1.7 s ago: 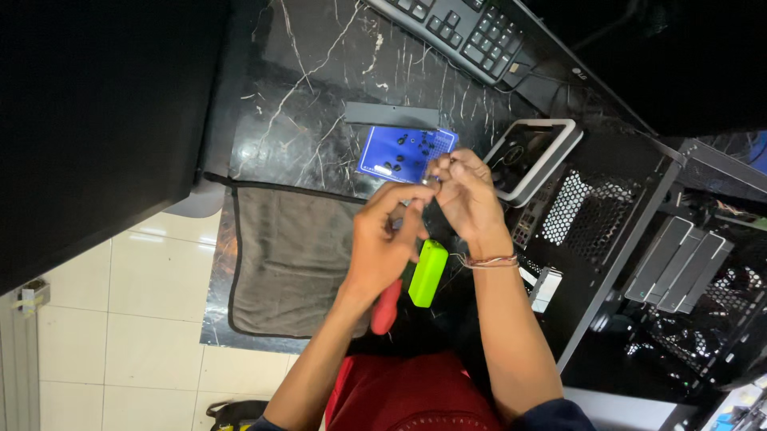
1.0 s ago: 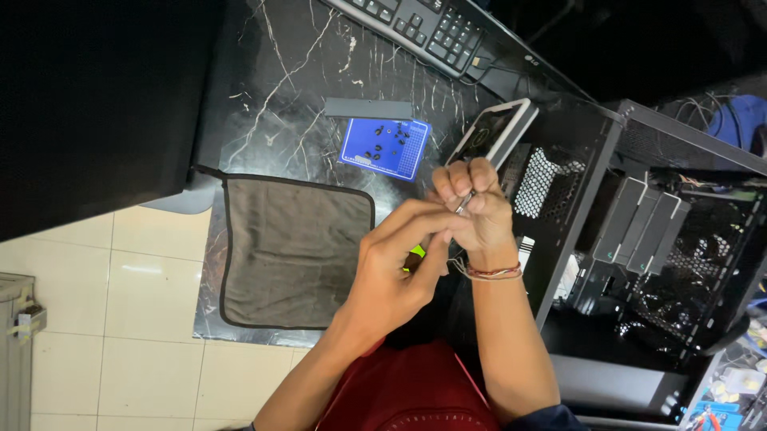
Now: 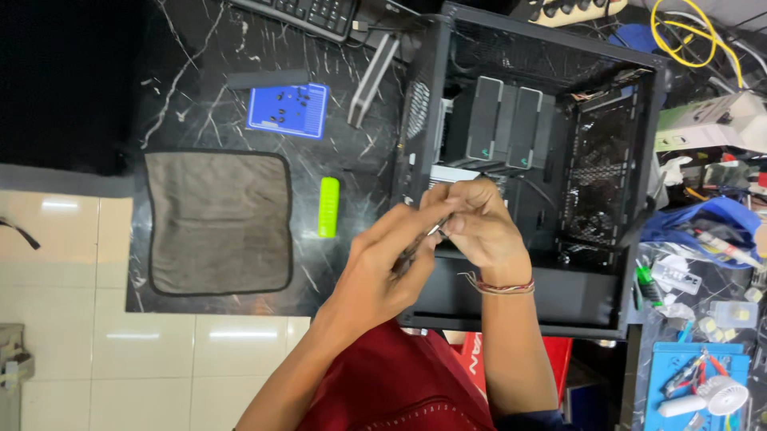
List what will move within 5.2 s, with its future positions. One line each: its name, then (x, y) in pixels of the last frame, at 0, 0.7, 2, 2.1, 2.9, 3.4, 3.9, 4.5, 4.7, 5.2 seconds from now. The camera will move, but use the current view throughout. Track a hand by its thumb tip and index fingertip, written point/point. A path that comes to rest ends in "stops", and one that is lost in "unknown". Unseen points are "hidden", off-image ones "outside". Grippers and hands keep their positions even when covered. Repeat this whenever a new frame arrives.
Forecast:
red-handled screwdriver: (407, 255) (557, 280) (569, 237) (568, 238) (569, 236) (571, 229) (560, 233) (563, 231) (566, 230) (571, 229)
small black screw: (451, 214) hidden (500, 207) (495, 212) (480, 238) hidden hidden hidden hidden hidden
left hand: (424, 239)/(453, 213) (559, 209)/(572, 173) (501, 213)/(497, 201) (496, 218)/(495, 211) (470, 243)/(481, 239) (450, 251)/(461, 250) (466, 239)/(475, 237) (475, 238)/(481, 233) (475, 238)/(482, 233) (479, 237)/(489, 233)
right hand: (446, 223)/(447, 207) (579, 245)/(532, 235) (599, 252)/(580, 256) (603, 249)/(607, 266) (588, 242)/(579, 233) (591, 233)/(581, 224) (582, 237)/(571, 231) (583, 235)/(574, 227) (587, 232)/(577, 226) (589, 226)/(581, 231)

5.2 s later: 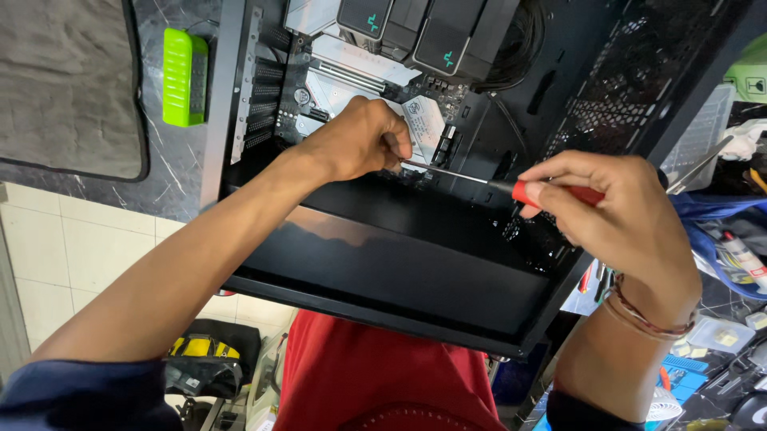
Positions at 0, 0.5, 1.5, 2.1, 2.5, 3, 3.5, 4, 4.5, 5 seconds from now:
red-handled screwdriver: (500, 186) (495, 193) (453, 193) (433, 190) (428, 189) (424, 192) (418, 192) (413, 189) stops
left hand: (393, 164)/(406, 160) (392, 159)/(408, 157) (365, 179)/(374, 165) (366, 187)/(376, 157) (365, 184)/(375, 156) (368, 166)/(376, 152) (375, 162)/(379, 148) (386, 197)/(387, 163) (395, 186)/(390, 178) (349, 168)/(369, 176)
right hand: (528, 188)/(515, 193) (521, 195)/(510, 200) (467, 198)/(464, 201) (445, 196)/(446, 198) (439, 194)/(443, 195) (432, 196)/(439, 198) (442, 216)/(439, 196) (396, 155)/(426, 196) (410, 202)/(400, 175) (396, 184)/(423, 167)

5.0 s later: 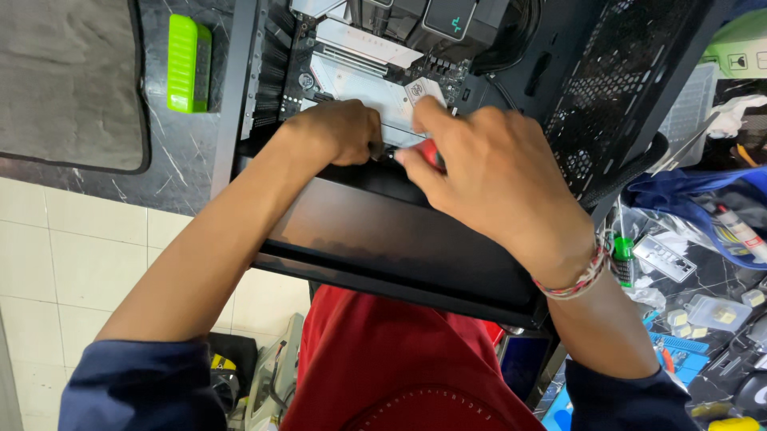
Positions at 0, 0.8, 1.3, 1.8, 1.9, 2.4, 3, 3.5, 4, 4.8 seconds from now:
red-handled screwdriver: (422, 152) (405, 161) (403, 169) (414, 171) (412, 166) (406, 168) (419, 160) (417, 158) (416, 170) (403, 169)
left hand: (354, 151)/(373, 160) (360, 155)/(362, 153) (409, 217)/(419, 157) (398, 191)/(431, 166) (425, 215)/(430, 160) (415, 204)/(415, 162) (402, 185)/(425, 153) (396, 181)/(433, 145) (410, 201)/(423, 175) (370, 167)/(397, 142)
right hand: (409, 151)/(435, 132) (418, 178)/(446, 152) (389, 134)/(466, 183) (423, 197)/(442, 150) (414, 175)/(457, 165) (396, 184)/(449, 177) (408, 188)/(429, 142) (413, 173)/(419, 152) (401, 198)/(418, 170) (406, 191)/(412, 166)

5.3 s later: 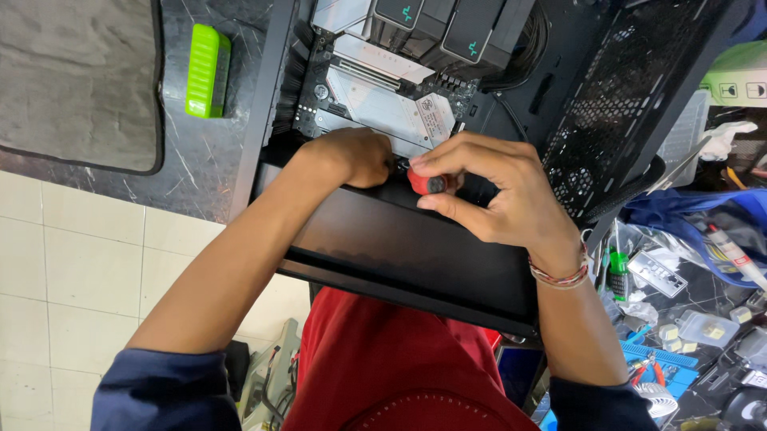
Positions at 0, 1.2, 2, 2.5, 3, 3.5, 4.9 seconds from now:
red-handled screwdriver: (423, 178) (413, 191) (59, 81) (87, 23) (86, 20) (86, 20) (178, 136)
left hand: (381, 169)/(378, 169) (356, 87)/(389, 75) (123, 72)/(139, 67) (140, 32)/(133, 34) outside outside (198, 145)/(222, 139)
right hand: (416, 200)/(417, 176) (436, 257)/(431, 199) (100, 127)/(149, 123) (156, 3)/outside outside outside (344, 74)/(326, 54)

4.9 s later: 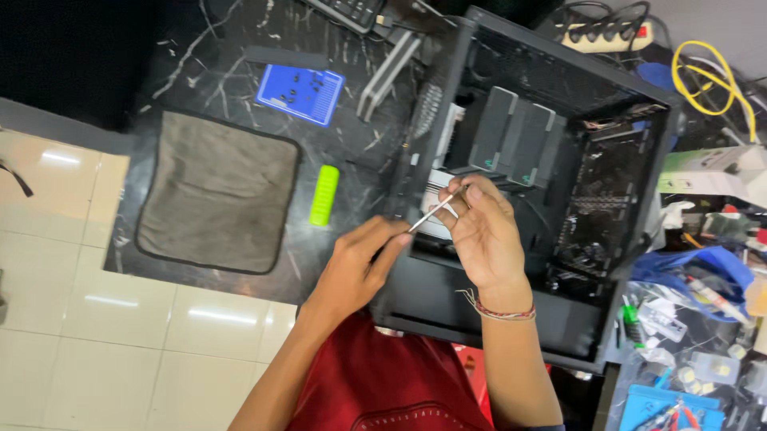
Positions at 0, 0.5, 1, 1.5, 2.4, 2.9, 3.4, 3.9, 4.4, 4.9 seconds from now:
red-handled screwdriver: (407, 232) (531, 299) (533, 290) (527, 271) (553, 248) (554, 217) (491, 209) (457, 214) (451, 211) (469, 192)
small black screw: (464, 187) (560, 230) (557, 228) (545, 211) (488, 178) (480, 201) hidden hidden hidden hidden
left hand: (405, 237)/(420, 233) (524, 299)/(533, 291) (528, 290)/(532, 284) (522, 275)/(526, 274) (534, 232)/(536, 230) (436, 180)/(437, 174) (413, 199)/(409, 190) (481, 225)/(474, 199) (469, 215)/(463, 198) (432, 201)/(439, 186)
right hand: (473, 193)/(463, 183) (568, 233)/(559, 229) (562, 228)/(552, 226) (550, 217)/(540, 206) (567, 291)/(566, 242) (574, 234)/(572, 216) (476, 220)/(482, 205) (428, 217)/(447, 208) (436, 214)/(447, 208) (456, 193)/(461, 180)

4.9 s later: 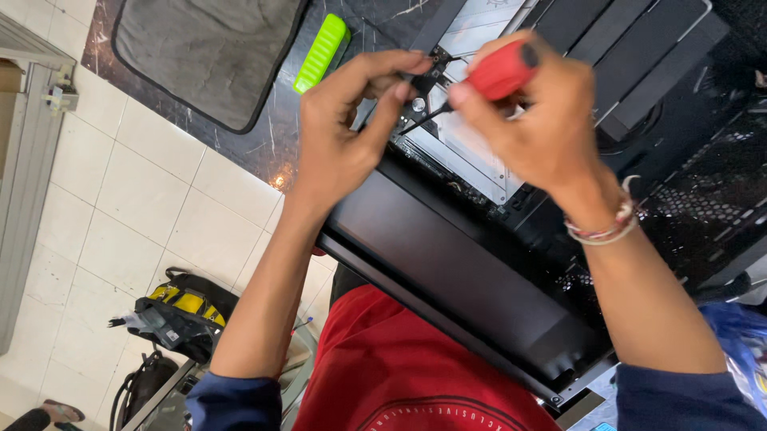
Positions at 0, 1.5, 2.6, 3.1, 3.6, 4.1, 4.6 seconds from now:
red-handled screwdriver: (470, 91) (606, 59) (592, 60) (601, 62) (593, 65) (594, 65) (586, 62)
small black screw: hidden (458, 149) (450, 152) (455, 146) (453, 153) (445, 158) hidden
left hand: (403, 84)/(419, 60) (459, 157)/(459, 154) (457, 156)/(448, 164) (460, 156)/(458, 152) (462, 158)/(447, 167) (460, 159)/(451, 157) (405, 175)/(439, 92)
right hand: (453, 89)/(473, 71) (700, 2)/(713, 18) outside/(657, 26) outside/(677, 22) outside/(659, 31) outside/(663, 26) outside/(669, 19)

